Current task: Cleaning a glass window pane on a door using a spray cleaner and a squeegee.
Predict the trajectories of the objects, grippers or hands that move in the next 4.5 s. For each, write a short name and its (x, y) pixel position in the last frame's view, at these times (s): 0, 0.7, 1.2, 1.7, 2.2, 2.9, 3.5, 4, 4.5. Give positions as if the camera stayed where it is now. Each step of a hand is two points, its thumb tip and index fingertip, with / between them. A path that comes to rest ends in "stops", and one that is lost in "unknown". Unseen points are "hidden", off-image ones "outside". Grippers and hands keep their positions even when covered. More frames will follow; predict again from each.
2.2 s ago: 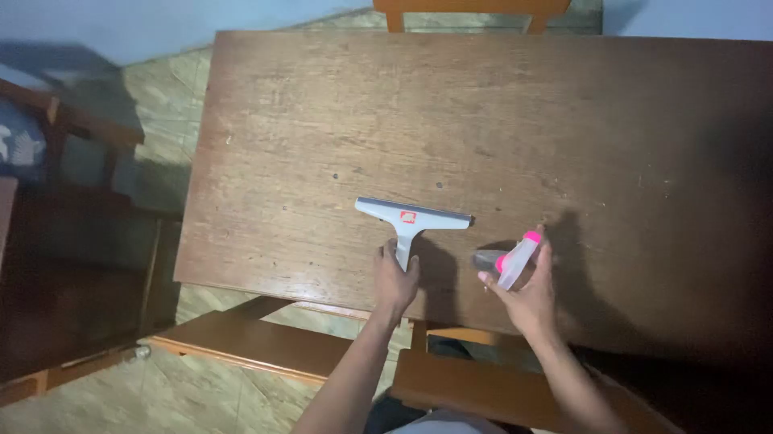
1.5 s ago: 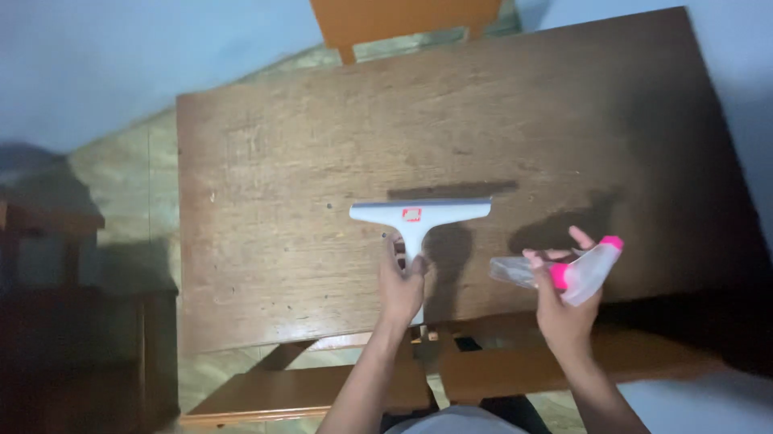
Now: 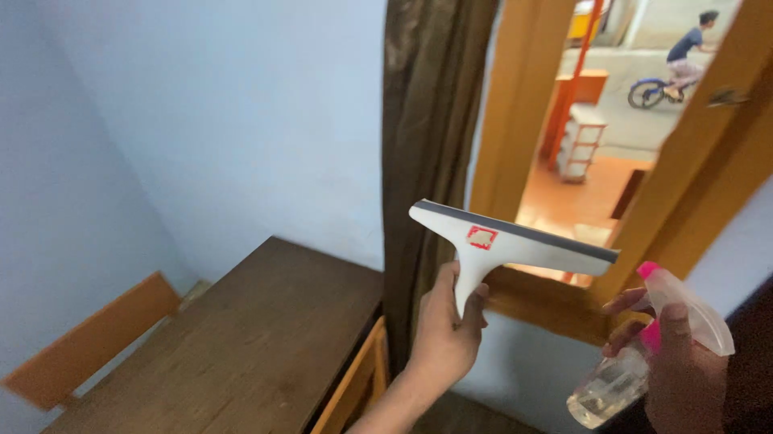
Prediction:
white squeegee: (477, 250) (759, 90) outside outside outside outside outside outside outside
clear spray bottle with pink nozzle: (649, 344) outside outside outside outside outside outside outside outside
left hand: (482, 287)/(478, 271) (718, 149)/(704, 117) outside outside outside outside outside outside outside
right hand: (672, 298)/(644, 276) outside outside outside outside unknown

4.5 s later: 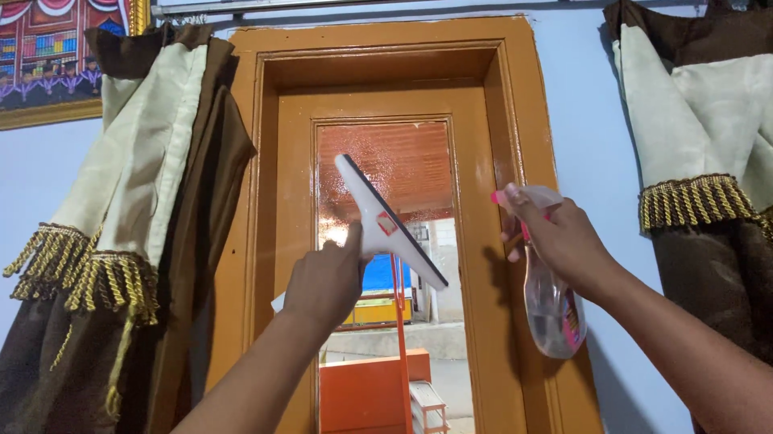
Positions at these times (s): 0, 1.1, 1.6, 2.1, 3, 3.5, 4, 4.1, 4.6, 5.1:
white squeegee: (378, 230) (400, 207) (411, 197) (417, 190) (407, 197) (384, 195) (364, 219) (363, 225) (370, 192) (368, 155)
clear spray bottle with pink nozzle: (546, 268) (468, 244) (457, 243) (458, 255) (454, 236) (460, 237) (468, 242) (471, 243) (472, 250) (467, 245)
left hand: (368, 260)/(353, 226) (385, 218)/(383, 200) (397, 206)/(394, 190) (402, 200)/(401, 183) (379, 214)/(379, 193) (355, 216)/(354, 202) (346, 240)/(341, 235) (349, 248)/(344, 245) (371, 219)/(360, 213) (373, 174)/(360, 175)
right hand: (509, 190)/(500, 216) (441, 189)/(440, 210) (437, 195)/(437, 215) (439, 203)/(439, 224) (435, 186)/(440, 203) (443, 192)/(445, 205) (448, 195)/(453, 207) (450, 197)/(455, 208) (447, 204)/(457, 206) (443, 195)/(453, 208)

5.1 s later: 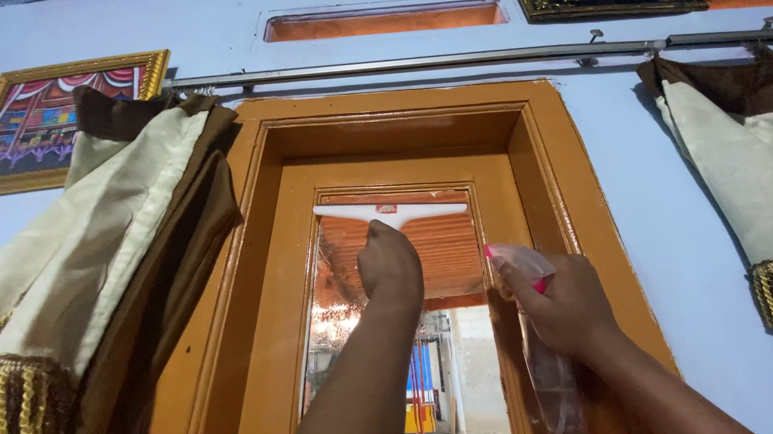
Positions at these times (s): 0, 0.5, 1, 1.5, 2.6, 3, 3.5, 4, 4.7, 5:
white squeegee: (385, 215) (387, 220) (396, 281) (403, 331) (393, 215) (394, 239) (409, 300) (412, 365) (402, 228) (402, 213)
clear spray bottle with pink nozzle: (542, 341) (541, 345) (563, 363) (565, 391) (533, 344) (545, 364) (576, 428) outside (549, 356) (534, 343)
left hand: (391, 239)/(375, 241) (400, 261)/(372, 245) (411, 326)/(386, 317) (406, 369)/(387, 370) (401, 250)/(377, 238) (401, 270)/(382, 264) (420, 338)/(402, 328) (422, 422)/(399, 407) (413, 256)/(393, 251) (420, 246)/(390, 236)
right hand: (498, 263)/(510, 284) (503, 270)/(509, 297) (518, 281)/(525, 306) (511, 311)/(529, 332) (483, 264)/(505, 298) (493, 279)/(504, 311) (505, 319)/(524, 356) (533, 354)/(532, 368) (491, 273)/(505, 297) (474, 267)/(498, 297)

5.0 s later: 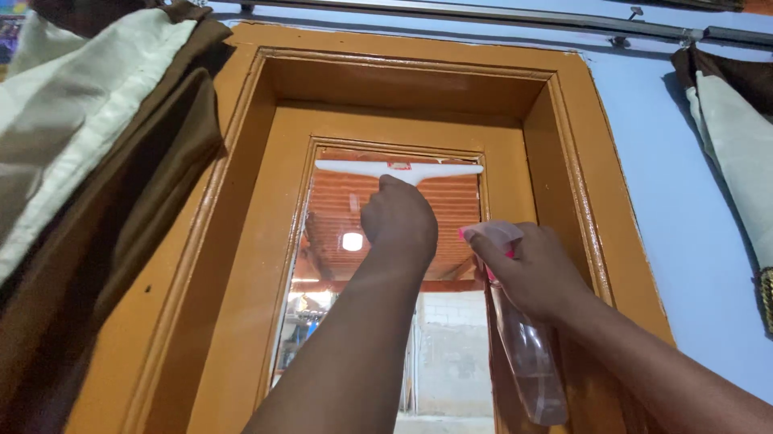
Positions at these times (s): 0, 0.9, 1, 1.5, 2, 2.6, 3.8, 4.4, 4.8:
white squeegee: (399, 171) (394, 226) (396, 238) (398, 315) (397, 242) (399, 158) (402, 270) (405, 397) (411, 379)
clear spray bottle with pink nozzle: (519, 321) (539, 357) (550, 372) (593, 420) (596, 387) (564, 306) outside outside outside
left hand: (412, 209)/(382, 195) (398, 258)/(382, 252) (403, 272)/(383, 263) (403, 374)/(379, 359) (403, 287)/(384, 281) (406, 198)/(380, 184) (407, 305)/(391, 302) outside outside/(395, 423)
right hand: (469, 235)/(488, 270) (484, 254)/(497, 292) (496, 262)/(496, 289) (526, 291)/(528, 332) (530, 263)/(541, 305) (517, 207)/(523, 240) (545, 320)/(540, 354) (567, 383)/(568, 423) (571, 412)/outside

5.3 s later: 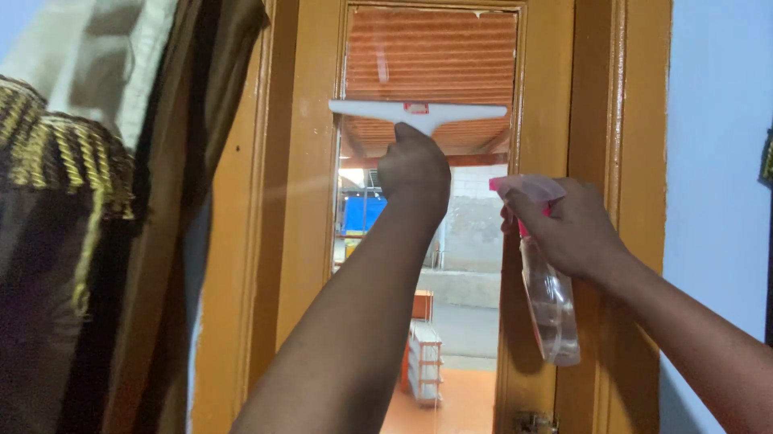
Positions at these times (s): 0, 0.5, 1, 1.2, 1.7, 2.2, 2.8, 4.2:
white squeegee: (417, 116) (418, 105) (428, 174) (425, 218) (431, 268) (428, 208) (428, 250) (428, 340)
clear spray bottle with pink nozzle: (543, 269) (533, 244) (540, 266) (546, 287) (575, 332) (576, 336) (575, 349) outside
left hand: (422, 145)/(405, 141) (426, 136)/(407, 129) (433, 211)/(418, 203) (430, 261)/(415, 253) (433, 300)/(419, 299) (440, 238)/(419, 236) (435, 289)/(418, 282) (433, 382)/(420, 377)
right hand: (508, 195)/(509, 210) (497, 172)/(502, 195) (504, 193)/(505, 217) (507, 214)/(510, 232) (536, 249)/(528, 263) (539, 253)/(531, 261) (542, 268)/(537, 289) (544, 364)/(527, 368)

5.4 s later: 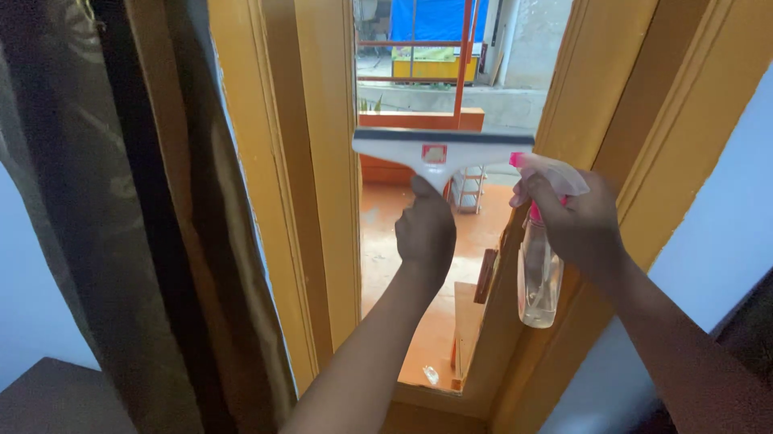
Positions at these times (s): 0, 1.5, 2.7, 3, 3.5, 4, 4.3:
white squeegee: (434, 163) (434, 259) (432, 264) (421, 315) (421, 317) (413, 352) (422, 336)
clear spray bottle with pink nozzle: (539, 240) (531, 322) (512, 362) (514, 381) (511, 386) (500, 396) (502, 408)
left hand: (433, 200)/(421, 193) (435, 294)/(423, 287) (440, 302)/(417, 291) (426, 344)/(408, 338) (431, 351)/(408, 341) (420, 382)/(399, 375) (434, 371)/(409, 362)
right hand: (530, 175)/(518, 189) (527, 262)/(517, 268) (510, 310)/(498, 312) (515, 330)/(502, 337) (514, 333)/(500, 338) (505, 344)/(490, 343) (507, 354)/(493, 361)

